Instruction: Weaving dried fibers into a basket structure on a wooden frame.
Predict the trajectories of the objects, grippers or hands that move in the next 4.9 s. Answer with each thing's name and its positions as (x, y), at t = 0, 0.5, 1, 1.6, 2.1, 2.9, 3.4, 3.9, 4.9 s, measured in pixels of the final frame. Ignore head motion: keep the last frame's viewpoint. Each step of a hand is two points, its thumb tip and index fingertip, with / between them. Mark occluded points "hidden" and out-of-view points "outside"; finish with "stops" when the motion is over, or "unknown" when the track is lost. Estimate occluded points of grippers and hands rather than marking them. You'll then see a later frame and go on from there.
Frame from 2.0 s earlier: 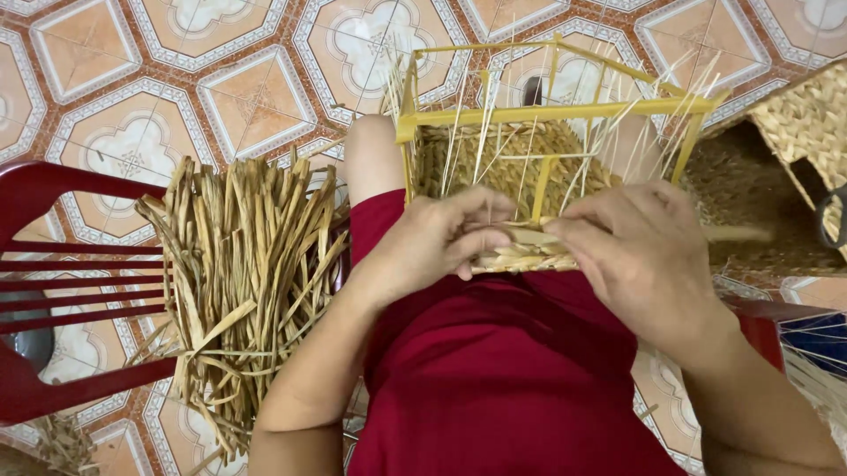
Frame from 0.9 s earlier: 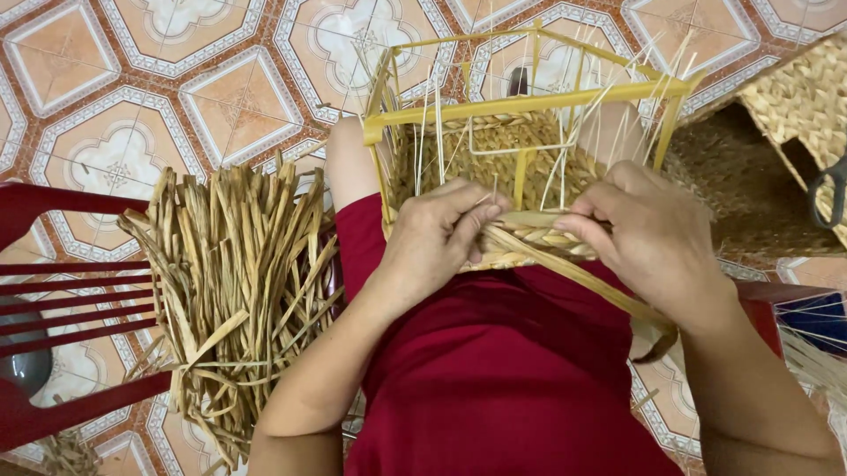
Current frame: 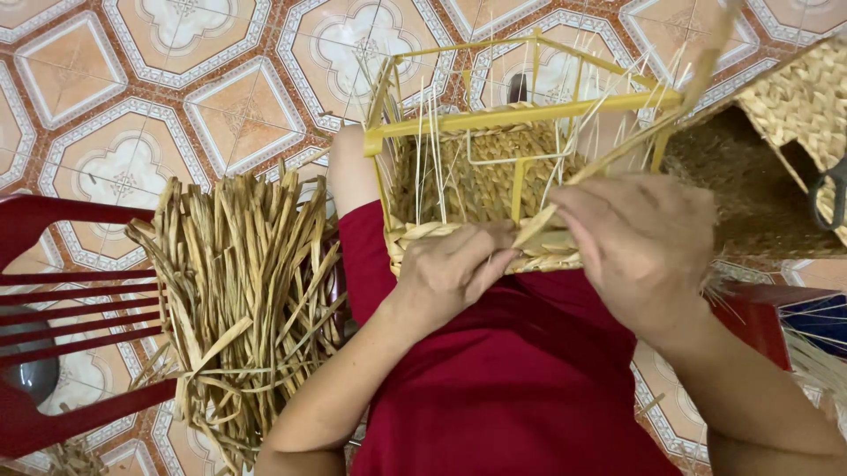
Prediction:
partly woven basket on yellow frame: (516, 161) (513, 162) (521, 160) (528, 158) (518, 161) (505, 168) (505, 169) (500, 172) (505, 166)
left hand: (512, 253)/(499, 243) (504, 225)/(497, 196) (508, 217)/(514, 198) (427, 193)/(433, 186) (402, 198)/(417, 191) (385, 204)/(399, 201) (513, 270)/(530, 233) (519, 244)/(518, 231) (541, 223)/(547, 210)
right hand: (549, 212)/(555, 203) (549, 200)/(535, 173) (581, 151)/(572, 135) (615, 184)/(600, 179) (635, 224)/(623, 218) (780, 240)/(768, 233) (818, 252)/(770, 243) (617, 255)/(599, 233) (607, 233)/(621, 214)

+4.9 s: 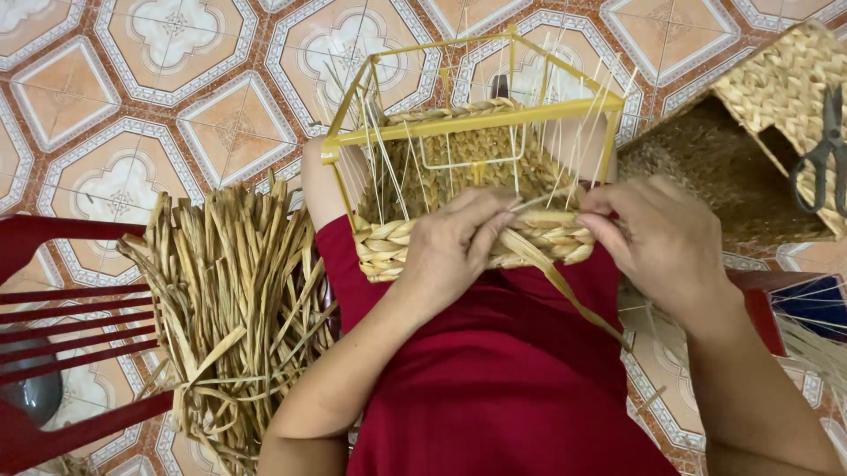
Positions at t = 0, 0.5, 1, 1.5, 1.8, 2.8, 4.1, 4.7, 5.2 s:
left hand: (510, 218)/(515, 205) (528, 239)/(525, 216) (510, 226)/(503, 216) (508, 216)/(507, 204) (525, 213)/(517, 213) (553, 231)/(551, 199) (495, 196)/(497, 167) (288, 253)/(270, 247) (271, 241)/(267, 240)
right hand: (581, 224)/(593, 204) (569, 254)/(574, 235) (546, 214)/(558, 171) (558, 226)/(564, 221) (592, 243)/(600, 203) (621, 244)/(608, 223) (615, 212)/(620, 203) (661, 192)/(661, 183) (669, 199)/(670, 189)

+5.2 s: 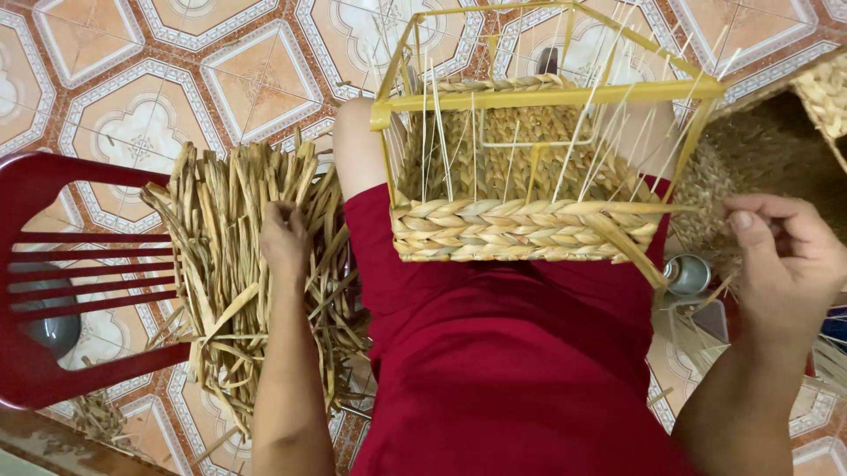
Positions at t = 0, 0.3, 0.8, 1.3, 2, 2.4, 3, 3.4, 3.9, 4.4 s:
partly woven basket on yellow frame: (536, 145) (536, 145) (536, 145) (538, 138) (540, 127) (537, 132) (531, 141) (532, 140) (522, 142) (529, 139)
long dried fiber strand: hidden (259, 169) (618, 277) (827, 361) (637, 201) (668, 205) (634, 226) (839, 139) (667, 207) (748, 205)
left hand: (295, 208)/(292, 207) (253, 189)/(262, 181) (539, 287)/(545, 257) (604, 211)/(611, 181) (608, 217)/(604, 210) (610, 187)/(604, 178) (613, 205)/(601, 199) (618, 195)/(616, 187) (641, 198)/(655, 182) (634, 227)/(655, 162)
right hand: (740, 212)/(743, 201) (737, 216)/(735, 211) (657, 272)/(660, 253) outside (609, 206)/(623, 192) (625, 261)/(648, 235) (648, 201)/(655, 178) (712, 208)/(694, 202) (679, 221)/(673, 210) (639, 267)/(656, 218)

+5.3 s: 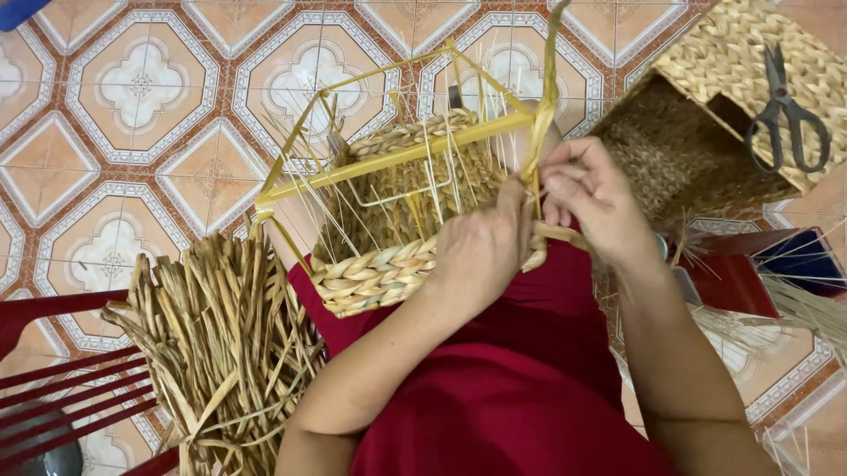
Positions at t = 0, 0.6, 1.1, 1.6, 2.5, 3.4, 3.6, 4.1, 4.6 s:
partly woven basket on yellow frame: (410, 185) (415, 180) (415, 182) (410, 177) (412, 175) (463, 140) (436, 155) (427, 143) (432, 139)
long dried fiber strand: (545, 99) (671, 122) (510, 231) (657, 174) (711, 176) (457, 280) (441, 292) (438, 264) (422, 266)
left hand: (528, 209)/(513, 199) (524, 203)/(530, 199) (522, 216)/(525, 202) (504, 220)/(506, 206) (550, 190)/(545, 177) (283, 195)/(271, 166) (290, 205)/(291, 181) (313, 206)/(308, 198) (306, 201)/(313, 197)
right hand: (548, 186)/(550, 158) (581, 192)/(560, 166) (593, 170)/(584, 162) (690, 157)/(686, 150) (552, 174)/(548, 164) (656, 142)/(643, 112) (587, 172)/(599, 139) (538, 170)/(534, 158) (338, 188)/(328, 167)

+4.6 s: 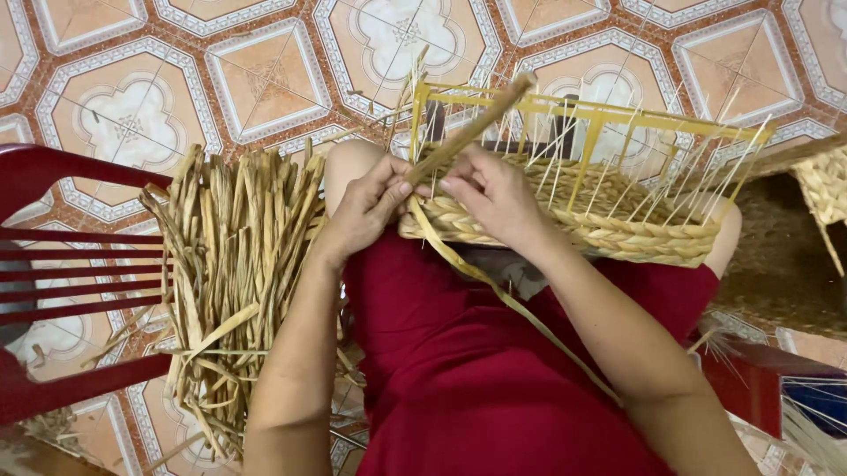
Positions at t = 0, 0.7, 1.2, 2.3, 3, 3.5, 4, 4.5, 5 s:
partly woven basket on yellow frame: (576, 178) (574, 172) (574, 172) (573, 168) stops
long dried fiber strand: (510, 299) (510, 299) (492, 196) (509, 187) (558, 204) (558, 204) (558, 204) (520, 220) (594, 192)
left hand: (410, 181)/(416, 179) (429, 172)/(433, 177) (438, 185)/(446, 178) (445, 175)/(449, 179) (452, 185)/(459, 142) (454, 179)/(451, 174) (477, 182)/(485, 172) (467, 172)/(462, 154) (489, 181)/(478, 179)
right hand: (451, 183)/(448, 156) (496, 210)/(507, 198) (505, 208)/(507, 203) (510, 207)/(505, 178) (508, 265)/(487, 252) (482, 193)/(479, 183) (534, 205)/(550, 193) (505, 231)/(521, 218) (521, 195)/(525, 186)

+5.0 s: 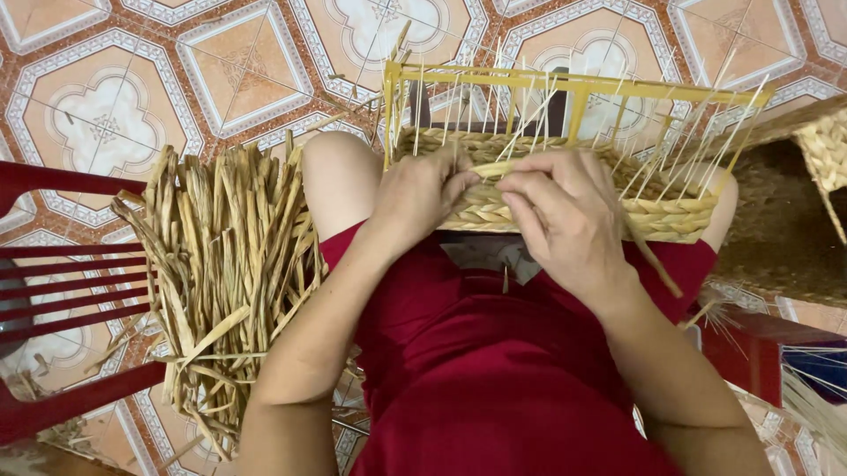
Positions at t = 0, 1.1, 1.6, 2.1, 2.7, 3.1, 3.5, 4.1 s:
long dried fiber strand: (582, 185) (561, 204) (563, 202) (563, 202) (563, 202) (552, 228) (570, 187) (672, 136)
left hand: (473, 176)/(462, 175) (475, 159)/(471, 170) (492, 202)/(498, 156) (480, 170)/(475, 171) (499, 176)/(506, 168) (475, 175)/(481, 151) (516, 191)/(509, 179) (503, 172)/(499, 172)
right hand: (506, 193)/(509, 183) (543, 205)/(552, 193) (547, 229)/(540, 211) (506, 179)/(504, 168) (555, 196)/(568, 181) (537, 238)/(552, 224) (564, 204)/(564, 191) (573, 169)/(557, 169)

